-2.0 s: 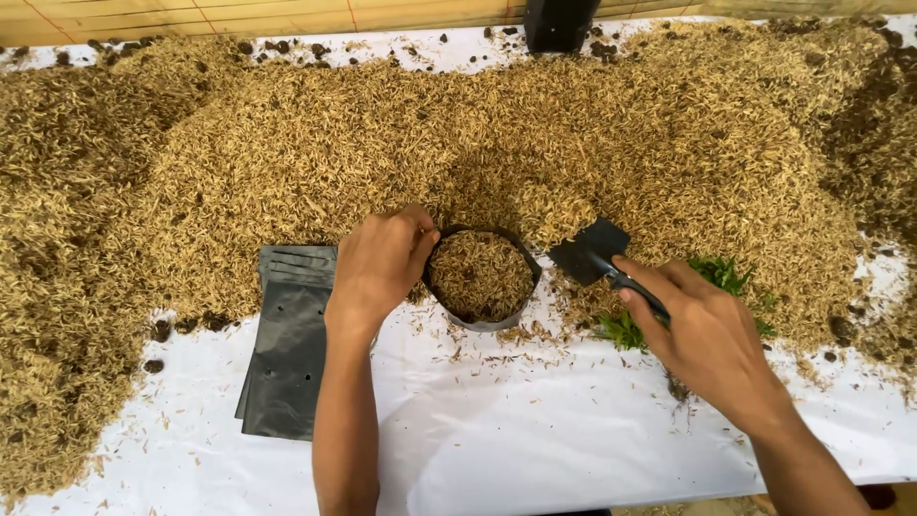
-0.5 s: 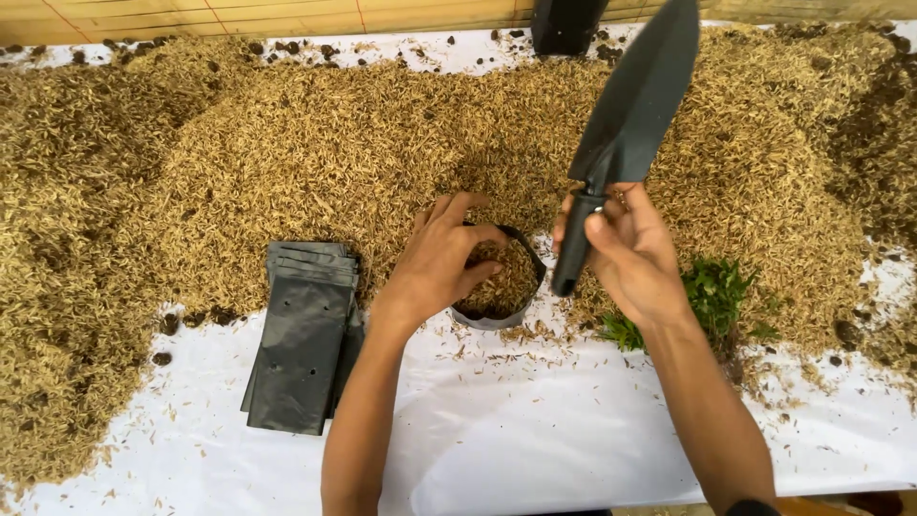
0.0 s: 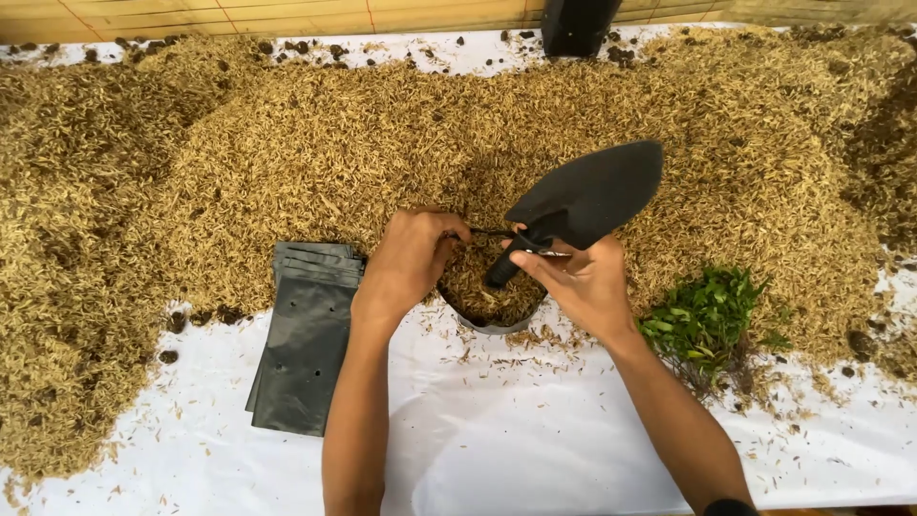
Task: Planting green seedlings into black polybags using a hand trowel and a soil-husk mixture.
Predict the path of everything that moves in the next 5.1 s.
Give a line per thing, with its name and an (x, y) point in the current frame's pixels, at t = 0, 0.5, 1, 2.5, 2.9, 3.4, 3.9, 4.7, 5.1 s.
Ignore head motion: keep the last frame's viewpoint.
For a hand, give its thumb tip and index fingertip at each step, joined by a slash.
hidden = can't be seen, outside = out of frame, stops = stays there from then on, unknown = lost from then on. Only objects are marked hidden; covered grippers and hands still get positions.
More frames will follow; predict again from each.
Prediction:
black hand trowel: (573, 212) (558, 238) (590, 227) (562, 264) (576, 247) (743, 133) (573, 238) (545, 207) (545, 207)
green seedling sprig: hidden hidden hidden hidden hidden hidden hidden (636, 337) (626, 308)
left hand: (446, 246)/(471, 238) (442, 242)/(470, 239) (440, 250)/(468, 238) (444, 248)/(451, 232) (448, 249)/(453, 229) (448, 252)/(454, 225) (484, 285)/(485, 289) (505, 294)/(463, 317) (505, 288)/(476, 313)
right hand: (518, 259)/(524, 224) (506, 287)/(503, 259) (542, 266)/(545, 239) (485, 277)/(490, 246) (515, 269)/(518, 236) (610, 194)/(694, 138) (571, 277)/(582, 237) (665, 362)/(662, 358) (646, 334)/(641, 325)

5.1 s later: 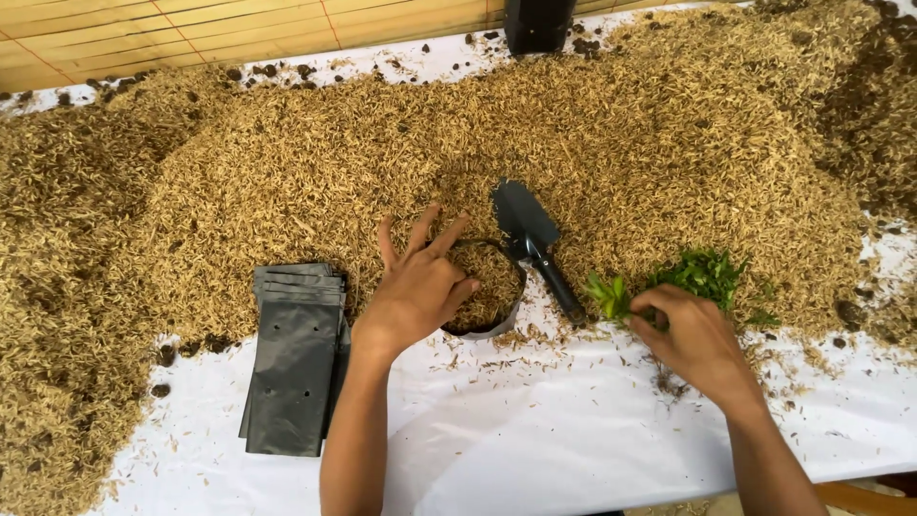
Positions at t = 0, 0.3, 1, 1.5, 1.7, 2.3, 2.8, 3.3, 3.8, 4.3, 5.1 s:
green seedling sprig: (612, 300) (616, 230) (532, 205) (525, 204) (524, 211) (465, 254) (471, 257) (469, 260) stops
left hand: (482, 293)/(456, 319) (515, 263)/(517, 243) (532, 257)/(527, 237) (515, 257)/(521, 240) (516, 253)/(522, 237) (456, 272)/(454, 254) (466, 281)/(470, 261) (464, 280)/(467, 256) (463, 289)/(455, 267) (455, 289)/(457, 265) (455, 285)/(450, 265)
right hand: (633, 324)/(628, 316) (620, 267)/(621, 265) (536, 247)/(540, 231) (536, 251)/(535, 221) (533, 251)/(529, 219) (508, 282)/(486, 278) (519, 272)/(505, 271) (506, 309)/(483, 308) (524, 290)/(510, 287) (497, 284)/(479, 267) (492, 312)/(492, 309)

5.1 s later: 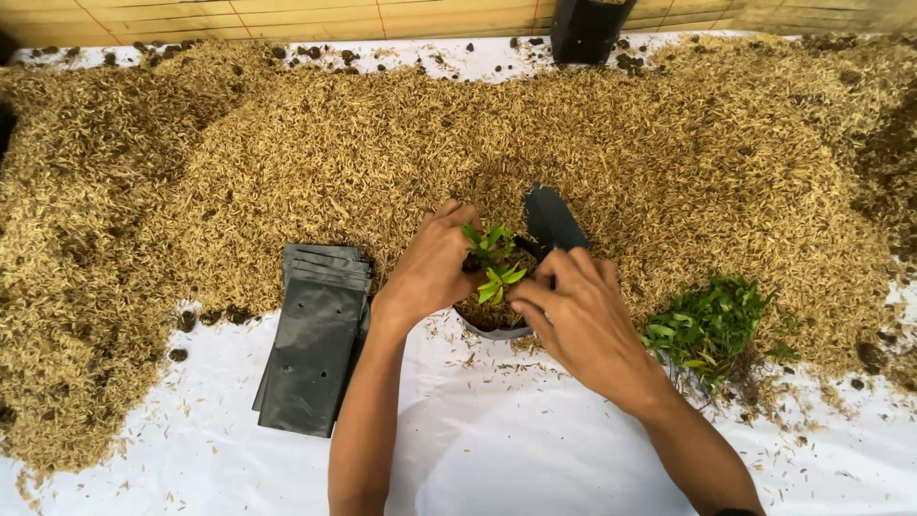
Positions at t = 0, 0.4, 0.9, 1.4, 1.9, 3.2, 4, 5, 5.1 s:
black hand trowel: (555, 226) (555, 226) (570, 253) (593, 230) (608, 285) (608, 260) (614, 252) (570, 247) (568, 244)
left hand: (483, 282)/(480, 262) (488, 283)/(482, 268) (485, 286)/(485, 267) (484, 288)/(488, 258) (448, 253)/(460, 236) (457, 239)/(473, 224) (455, 242)/(471, 223) (452, 256)/(464, 234) (453, 252)/(465, 234)
right hand: (519, 313)/(518, 310) (496, 326)/(505, 315) (581, 297)/(592, 251) (605, 277)/(612, 244) (639, 323)/(625, 297) (631, 269)/(608, 233) (647, 271)/(639, 234) (573, 286)/(570, 275) (569, 275)/(563, 254)

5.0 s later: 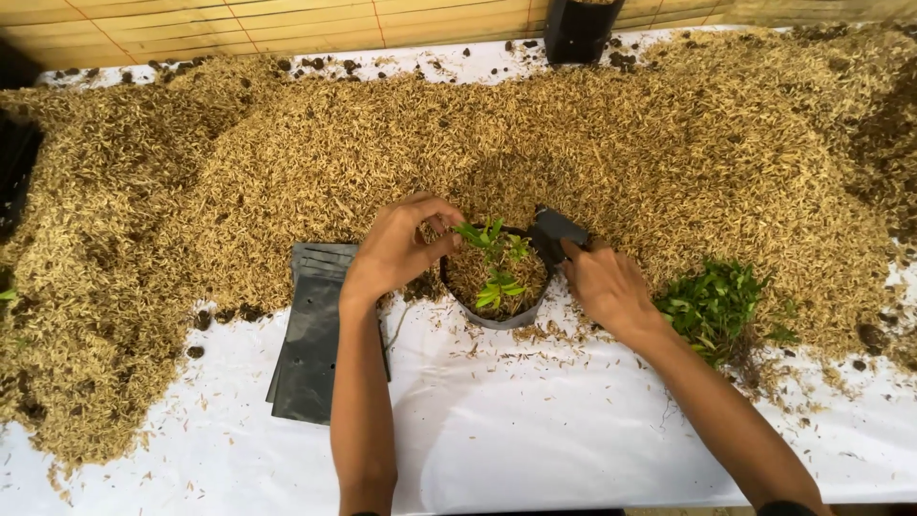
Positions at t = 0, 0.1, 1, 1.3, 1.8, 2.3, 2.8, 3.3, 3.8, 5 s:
black hand trowel: (563, 232) (561, 229) (612, 292) (587, 297) (645, 268) (562, 242) (584, 230) (545, 208) (582, 202) (611, 244)
left hand: (452, 247)/(463, 226) (453, 244)/(463, 226) (452, 234)/(464, 225) (450, 234)/(462, 224) (447, 233)/(465, 218) (448, 238)/(466, 221) (446, 236)/(462, 221) (423, 210)/(435, 197) (432, 220)/(443, 215) (443, 243)/(448, 225)
right hand: (572, 276)/(570, 266) (568, 265)/(562, 246) (666, 317)/(633, 277) (626, 317)/(687, 330) (678, 296)/(665, 253) (577, 269)/(585, 275) (601, 258)/(592, 231) (589, 219)/(552, 198) (621, 228)/(605, 193) (632, 271)/(621, 237)

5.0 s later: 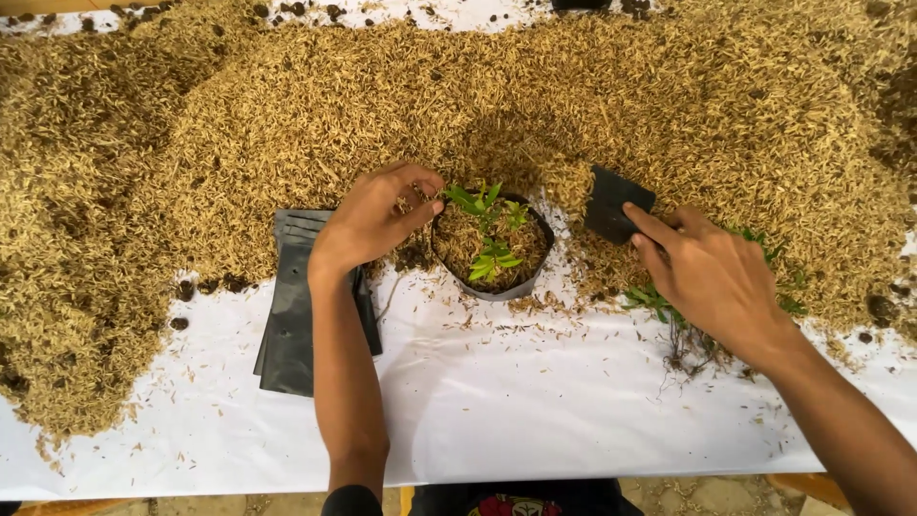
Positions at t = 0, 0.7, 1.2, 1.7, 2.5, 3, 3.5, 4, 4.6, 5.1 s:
black hand trowel: (619, 209) (558, 288) (568, 286) (609, 241) (652, 118) (662, 182) (668, 170) (654, 144) (610, 159) (649, 160)
left hand: (438, 207)/(444, 188) (442, 208)/(446, 189) (443, 213)/(447, 199) (456, 241)/(457, 226) (477, 255)/(479, 211) (484, 244)/(483, 207) (454, 212)/(473, 188) (489, 197)/(498, 183) (454, 204)/(465, 193) (448, 205)/(460, 190)
right hand: (640, 238)/(630, 202) (593, 317)/(563, 277) (670, 301)/(577, 257) (708, 257)/(649, 216) (638, 171)/(623, 147) (591, 210)/(580, 209) (600, 184)/(583, 200) (588, 159)/(573, 178) (551, 144)/(543, 165) (570, 159)/(566, 181)

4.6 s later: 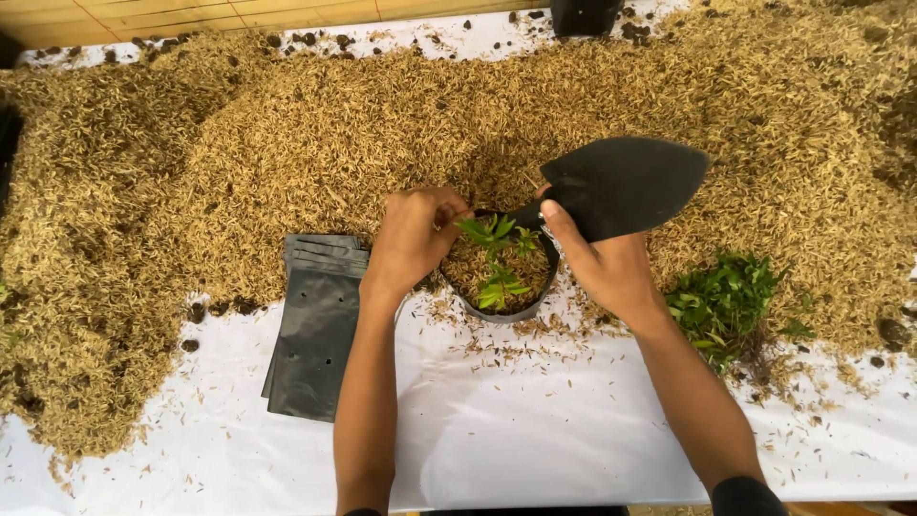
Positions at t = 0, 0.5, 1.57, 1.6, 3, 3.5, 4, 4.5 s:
black hand trowel: (609, 192) (647, 194) (656, 221) (642, 224) (679, 256) (677, 278) (636, 265) (615, 270)
left hand: (459, 230)/(469, 219) (452, 231)/(464, 216) (469, 233)/(480, 229) (469, 237)/(483, 226) (507, 265)/(516, 237) (506, 266)/(519, 240) (490, 276)/(496, 234) (486, 292)/(494, 235)
right hand: (551, 178)/(544, 197) (570, 193)/(567, 213) (586, 235)/(590, 255) (586, 235)/(590, 256) (572, 277)/(612, 212) (639, 282)/(632, 271) (555, 325)/(597, 260) (573, 304)/(585, 290)

